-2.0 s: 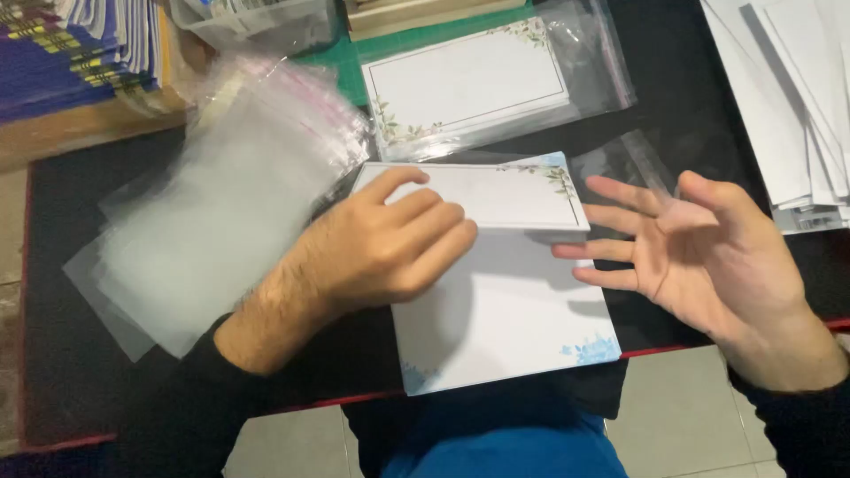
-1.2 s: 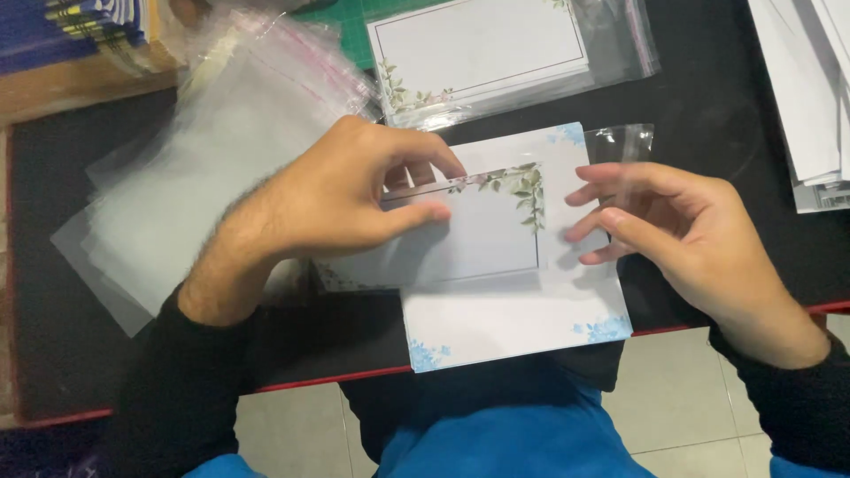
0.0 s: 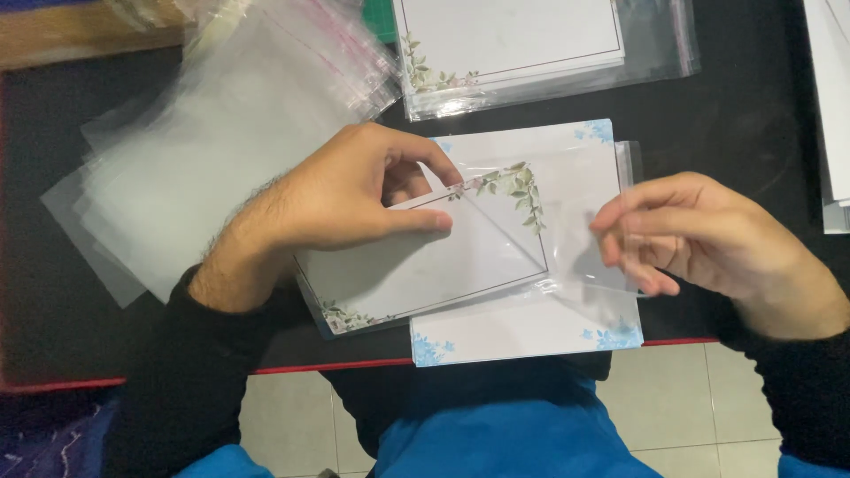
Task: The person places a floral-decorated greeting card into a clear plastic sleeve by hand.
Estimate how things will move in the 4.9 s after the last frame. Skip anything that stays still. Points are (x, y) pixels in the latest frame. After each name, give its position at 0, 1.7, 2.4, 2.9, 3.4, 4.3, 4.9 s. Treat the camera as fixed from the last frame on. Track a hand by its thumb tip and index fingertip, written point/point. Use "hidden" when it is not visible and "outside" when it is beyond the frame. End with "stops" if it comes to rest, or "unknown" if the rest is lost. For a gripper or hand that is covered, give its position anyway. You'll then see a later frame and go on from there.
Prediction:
folded floral greeting card: (422, 252) hidden hidden (553, 217) (586, 251) (547, 259) (542, 253)
clear plastic sleeve: (465, 239) (273, 122) (255, 154) stops
left hand: (451, 226)/(457, 195) (290, 142)/(250, 124) (447, 169)/(355, 47) (449, 249)/(460, 122) (501, 196)/(521, 188) (428, 209)/(433, 208) (449, 214)/(454, 150)

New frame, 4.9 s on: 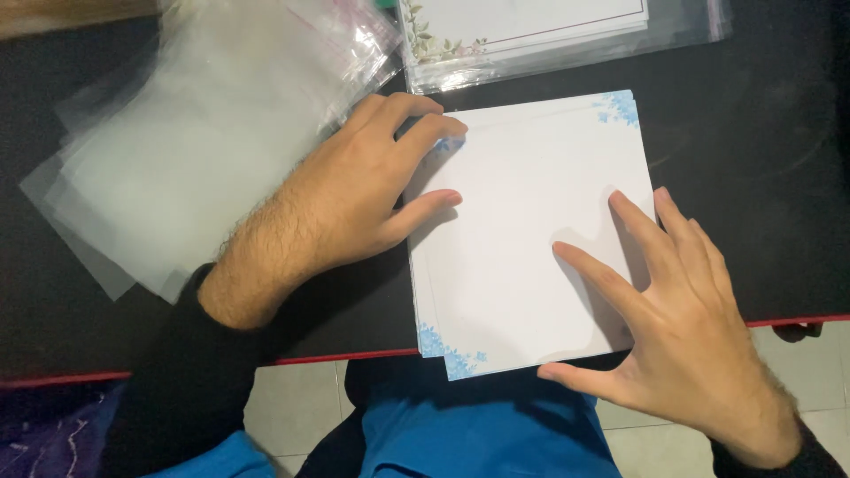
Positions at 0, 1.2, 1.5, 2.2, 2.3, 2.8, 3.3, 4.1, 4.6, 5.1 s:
folded floral greeting card: (551, 242) (526, 225) stops
left hand: (451, 200)/(456, 130) (460, 203)/(503, 158) (519, 272)/(530, 164) (521, 281)/(531, 147) (517, 263)/(529, 141) (514, 228)/(522, 124) (520, 255)/(522, 137) (433, 354)/(376, 223) (423, 340)/(387, 226) (426, 270)/(390, 166)
right hand: (548, 382)/(563, 247) (524, 365)/(547, 235) (521, 325)/(548, 239) (517, 315)/(515, 222) (519, 319)/(515, 228) (518, 398)/(522, 296) (533, 353)/(532, 328) (732, 323)/(694, 223) (769, 310)/(699, 215) (755, 203)/(677, 134)

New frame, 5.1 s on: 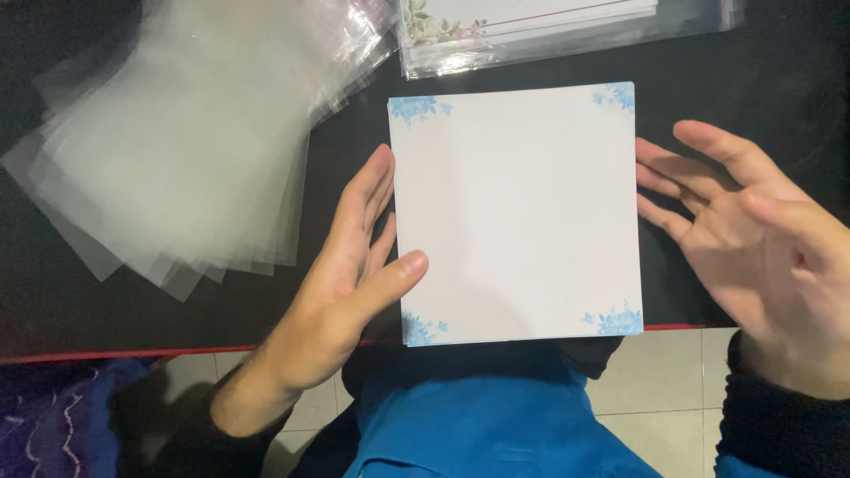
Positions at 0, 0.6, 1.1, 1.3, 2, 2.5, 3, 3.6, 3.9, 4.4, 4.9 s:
folded floral greeting card: (529, 12) (529, 12) (529, 12) (529, 12) (529, 12) (529, 12) outside outside outside (439, 146) (437, 193)
clear plastic sleeve: (566, 23) (566, 23) (566, 23) (566, 23) (566, 23) (566, 23) outside outside outside (490, 127) (473, 169)
left hand: (417, 258)/(385, 150) (547, 360)/(542, 314) (536, 308)/(527, 316) (529, 309)/(527, 318) (555, 377)/(552, 309) outside outside outside outside (394, 129)/(405, 78) (387, 172)/(402, 136)
right hand: (754, 200)/(680, 127) (608, 251)/(587, 207) (516, 255)/(551, 229) (512, 248)/(553, 203) (658, 25)/(691, 38) (643, 60)/(673, 83) (646, 55)/(673, 74) outside/(717, 9) outside (648, 83)/(620, 81) (608, 133)/(659, 35)

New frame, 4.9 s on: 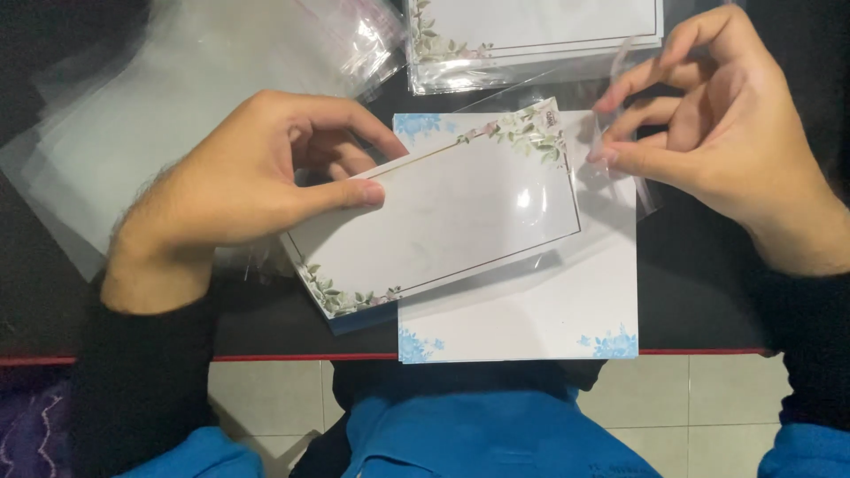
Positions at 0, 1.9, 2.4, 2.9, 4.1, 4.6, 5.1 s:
folded floral greeting card: (436, 212) hidden hidden (599, 137) (596, 193) (585, 254) (536, 273)
clear plastic sleeve: (471, 199) (250, 78) (236, 90) (237, 126) stops
left hand: (387, 198)/(403, 161) (180, 140)/(175, 127) (192, 153)/(222, 139) (436, 210)/(453, 49) (481, 307)/(509, 176) (551, 389)/(562, 179) (461, 259)/(474, 141)

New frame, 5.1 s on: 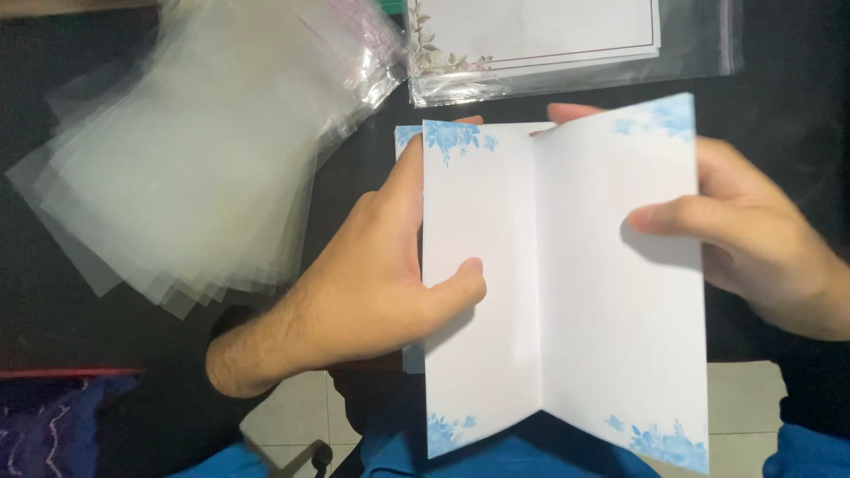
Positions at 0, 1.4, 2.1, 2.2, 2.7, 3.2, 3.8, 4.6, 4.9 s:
folded floral greeting card: (545, 279) (521, 243) (522, 243) (522, 244) (528, 236) (531, 236) (530, 237) (527, 239) (526, 244)
left hand: (472, 262)/(484, 145) (450, 184)/(420, 108) (450, 188)/(421, 113) (450, 191)/(422, 116) (454, 193)/(423, 118) (453, 188)/(427, 123) (458, 197)/(454, 120) (470, 210)/(475, 119) (469, 208)/(497, 137)
right hand: (629, 217)/(564, 121) (581, 142)/(581, 108) (575, 134)/(586, 106) (579, 130)/(590, 109) (582, 228)/(575, 158) (548, 373)/(555, 322) (543, 359)/(560, 326) (636, 297)/(659, 188) (534, 331)/(525, 278)

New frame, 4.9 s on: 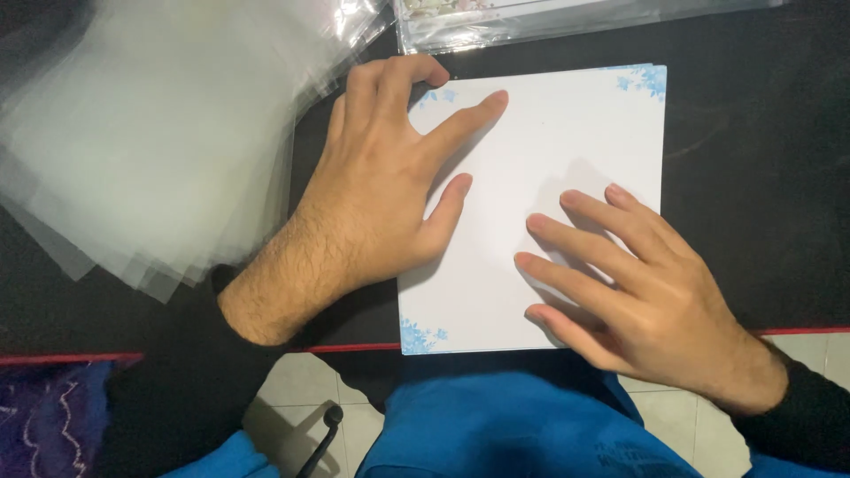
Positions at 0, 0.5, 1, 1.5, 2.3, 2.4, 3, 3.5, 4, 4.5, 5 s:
left hand: (461, 182)/(492, 98) (516, 215)/(529, 121) (522, 209)/(530, 99) (520, 206)/(528, 95) (519, 204)/(522, 138) (517, 202)/(520, 148) (540, 306)/(508, 264) (510, 329)/(515, 323) (515, 342)/(516, 342) (524, 353)/(517, 364) (527, 372)/(512, 383)
right hand: (534, 314)/(525, 258) (532, 317)/(520, 275) (528, 323)/(532, 314) (522, 349)/(546, 357) (535, 375)/(545, 374) (568, 403)/(541, 395) (539, 247)/(569, 215) (511, 262)/(569, 195) (517, 144)/(562, 84) (515, 106)/(553, 95) (519, 87)/(558, 90)

